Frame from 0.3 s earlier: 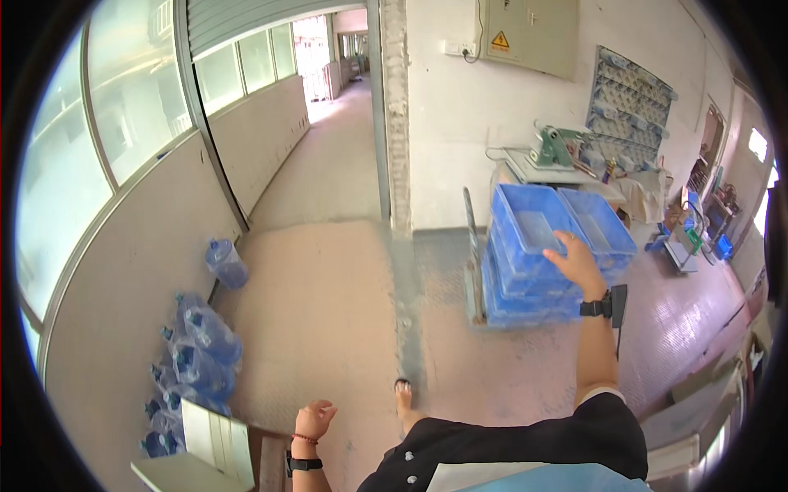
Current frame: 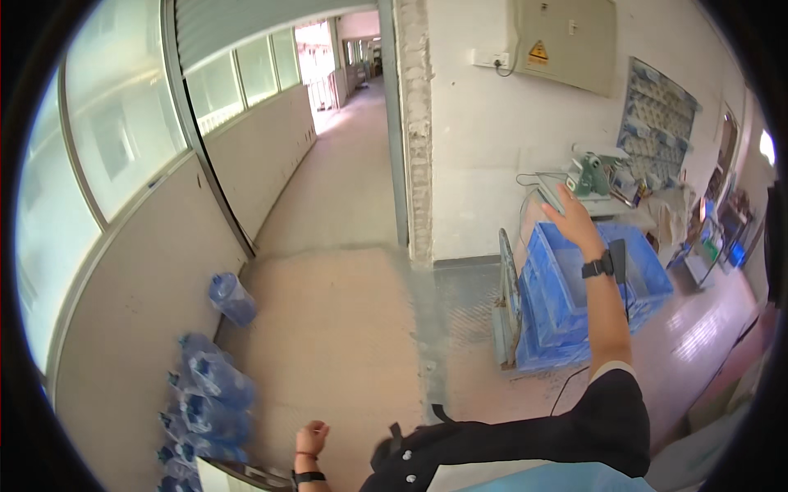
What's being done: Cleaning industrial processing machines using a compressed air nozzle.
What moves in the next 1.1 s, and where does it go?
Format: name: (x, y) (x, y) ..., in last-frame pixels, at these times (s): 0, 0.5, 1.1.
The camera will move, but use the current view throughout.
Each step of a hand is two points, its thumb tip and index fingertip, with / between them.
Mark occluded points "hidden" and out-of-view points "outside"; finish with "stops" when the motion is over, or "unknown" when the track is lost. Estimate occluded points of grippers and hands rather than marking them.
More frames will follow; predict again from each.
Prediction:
left hand: (329, 431)/(324, 430) (291, 362)/(287, 362) (329, 252)/(325, 253)
right hand: (549, 211)/(564, 189) (479, 115)/(491, 101) (510, 72)/(515, 70)

